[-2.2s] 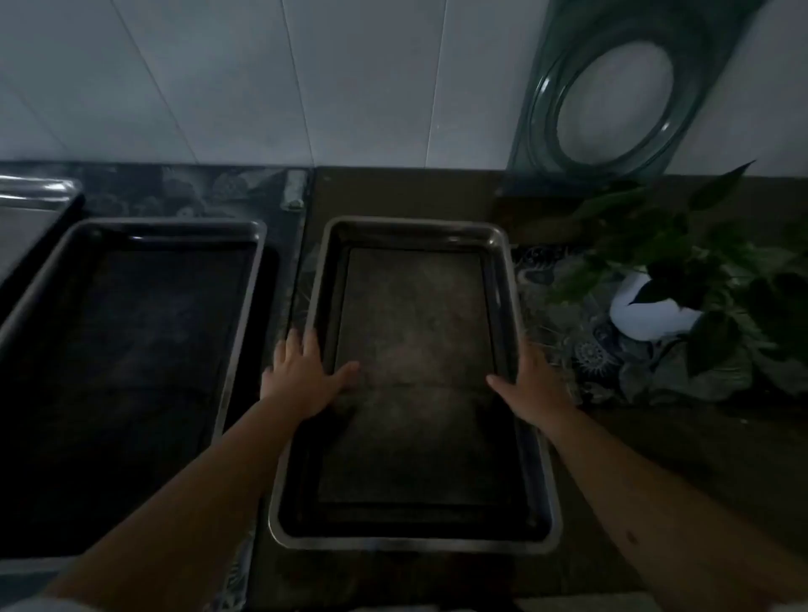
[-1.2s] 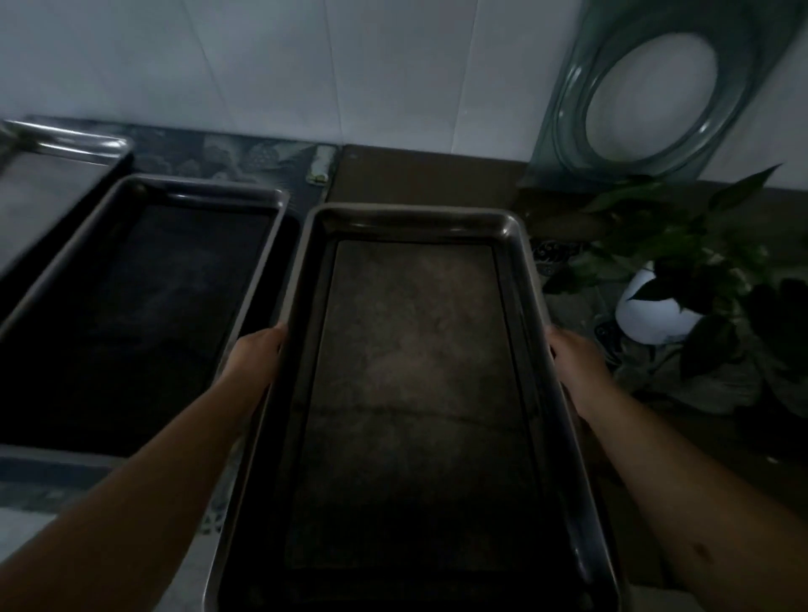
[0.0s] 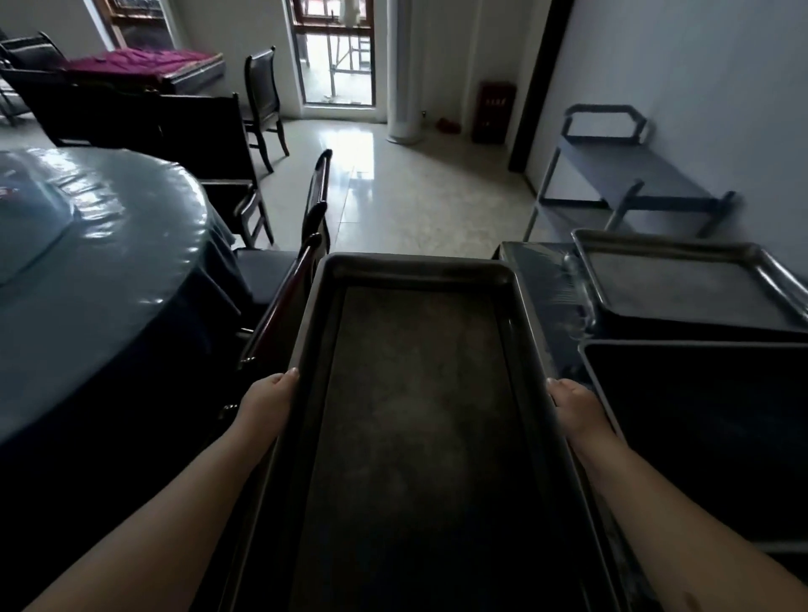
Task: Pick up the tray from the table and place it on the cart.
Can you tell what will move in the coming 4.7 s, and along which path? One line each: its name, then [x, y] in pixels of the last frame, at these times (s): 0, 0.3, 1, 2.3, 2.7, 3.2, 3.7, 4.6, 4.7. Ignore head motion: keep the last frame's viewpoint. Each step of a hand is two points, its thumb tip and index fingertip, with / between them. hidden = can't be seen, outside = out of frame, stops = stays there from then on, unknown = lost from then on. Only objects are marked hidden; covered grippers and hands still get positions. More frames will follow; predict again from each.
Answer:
worn brownish metal tray: [419, 435] [417, 392] [407, 278] [509, 212] [533, 235] [551, 230] [573, 228] [578, 234] [583, 226]
left hand: [294, 368]/[308, 395] [317, 313]/[326, 338] [341, 184]/[347, 200] [481, 98]/[478, 107] [516, 108]/[512, 118] [538, 111]/[534, 118] [568, 120]/[566, 129] [566, 137]/[568, 143] [567, 136]/[567, 143]
right hand: [547, 382]/[539, 403] [530, 325]/[527, 344] [475, 192]/[470, 203] [546, 133]/[538, 138] [548, 145]/[542, 150] [576, 149]/[570, 153] [643, 153]/[638, 155] [650, 152]/[655, 159] [643, 149]/[655, 153]

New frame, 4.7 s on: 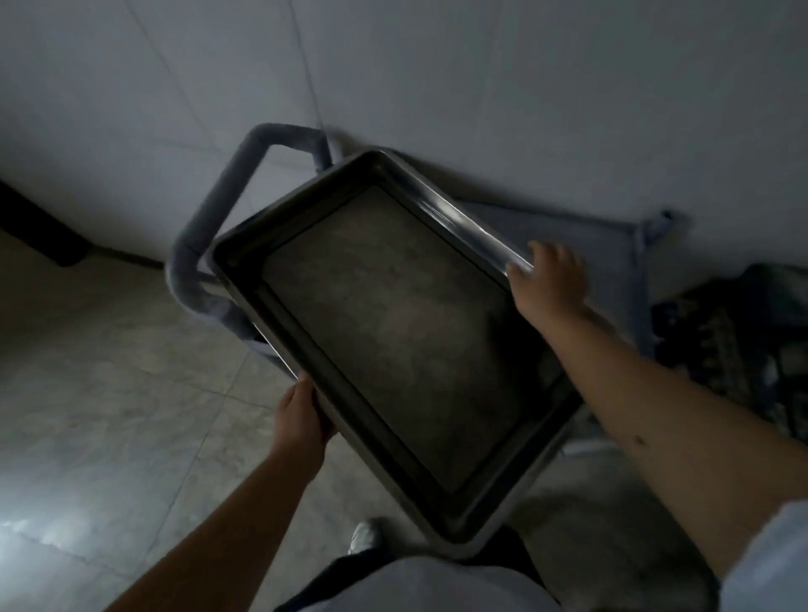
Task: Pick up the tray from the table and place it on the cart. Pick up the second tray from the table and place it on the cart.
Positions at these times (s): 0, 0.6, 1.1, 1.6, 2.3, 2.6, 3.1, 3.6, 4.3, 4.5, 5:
worn brownish metal tray: [398, 334] [404, 306] [424, 279] [429, 277] [487, 244] stops
left hand: [315, 377]/[335, 386] [370, 435]/[377, 440] [477, 391]/[483, 403] [510, 376]/[512, 388] [394, 499]/[385, 406] [347, 582]/[344, 473] outside unknown
right hand: [513, 269]/[532, 253] [518, 488]/[501, 496] [616, 388]/[602, 399] [636, 344]/[625, 361] [433, 504]/[494, 441] [390, 592]/[475, 515] outside unknown

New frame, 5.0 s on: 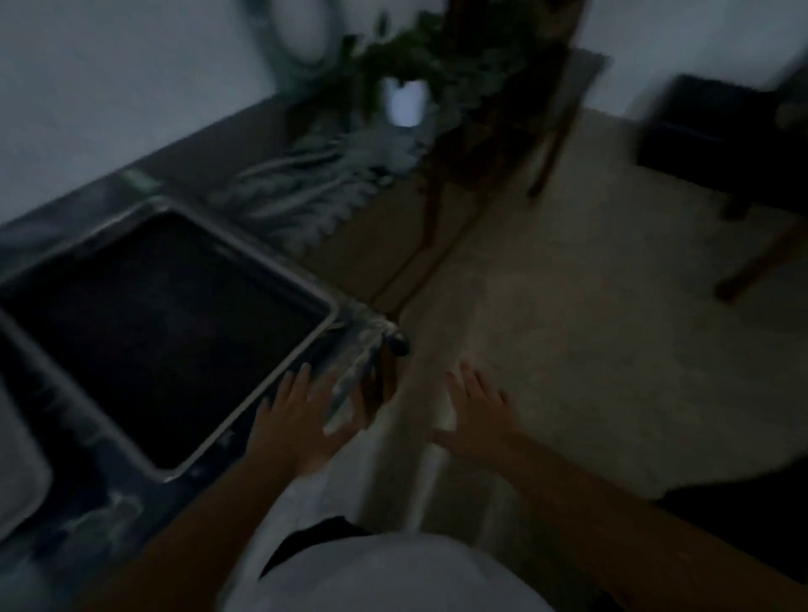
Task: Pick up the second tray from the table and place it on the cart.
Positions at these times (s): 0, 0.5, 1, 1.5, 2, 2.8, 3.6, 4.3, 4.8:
dark black metal tray: [164, 331] [187, 315] [206, 331] [223, 352] [246, 371] [191, 413] outside outside hidden
left hand: [358, 419]/[327, 367] [229, 416]/[224, 426] [251, 443]/[248, 458] [145, 392]/[85, 404] [63, 392]/[102, 412] outside/[51, 532] unknown
right hand: [423, 428]/[448, 371] [273, 375]/[295, 366] [300, 396]/[317, 380] [261, 280]/[268, 260] [257, 250]/[260, 265] [175, 263]/[184, 279] outside outside unknown

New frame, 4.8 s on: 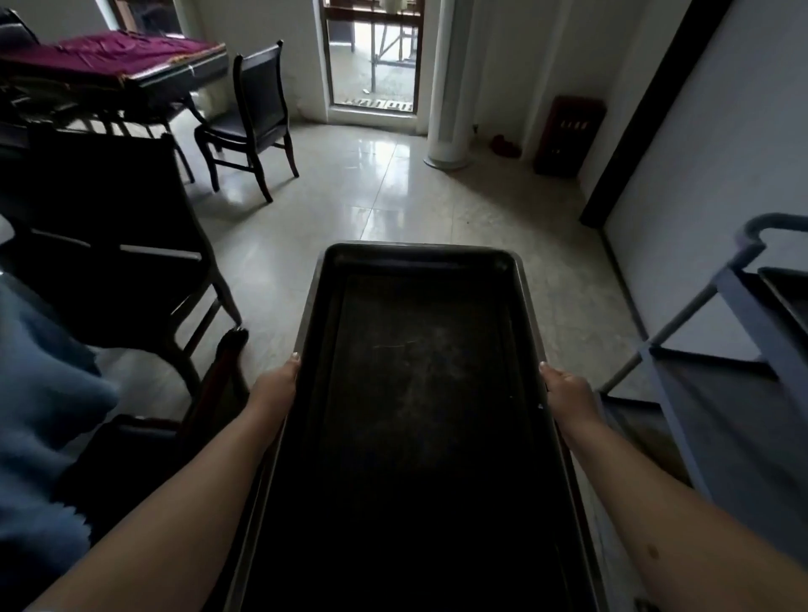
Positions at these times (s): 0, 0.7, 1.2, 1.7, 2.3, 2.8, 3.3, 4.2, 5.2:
dark black metal tray: [417, 410] [482, 211] [532, 206] [552, 255] [658, 316] [699, 390] [691, 422] [685, 427] [710, 413]
left hand: [299, 359]/[310, 376] [419, 186]/[412, 210] [518, 190]/[504, 207] [573, 250]/[563, 265] [638, 302]/[617, 313] [682, 365]/[672, 370] [683, 375]/[674, 379] [666, 381]/[668, 390] [677, 398]/[684, 406]
right hand: [540, 364]/[536, 391] [576, 241]/[567, 252] [618, 293]/[603, 295] [598, 402]/[579, 399] [712, 464]/[693, 456] [765, 509]/[752, 507] [782, 520]/[774, 521] [782, 501]/[804, 524] [783, 542]/[786, 554]

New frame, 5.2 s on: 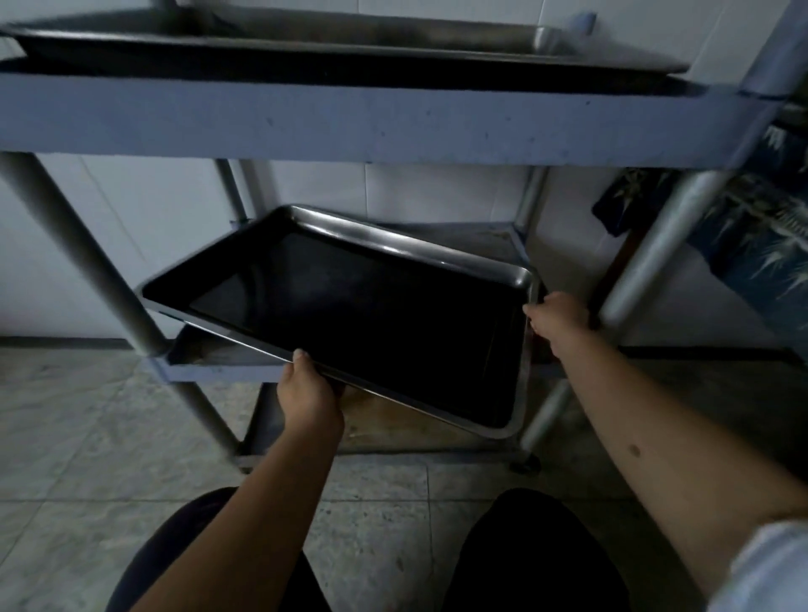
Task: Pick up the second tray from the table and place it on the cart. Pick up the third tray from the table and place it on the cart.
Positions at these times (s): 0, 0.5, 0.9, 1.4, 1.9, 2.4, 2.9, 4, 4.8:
dark black metal tray: [366, 315] [383, 276] [379, 269] [380, 152] stops
left hand: [303, 353]/[322, 349] [369, 333]/[369, 348] [352, 334]/[337, 341] [384, 326]/[347, 277] unknown
right hand: [523, 308]/[531, 311] [438, 348]/[443, 348] [438, 332]/[444, 332] [414, 357]/[452, 296] unknown

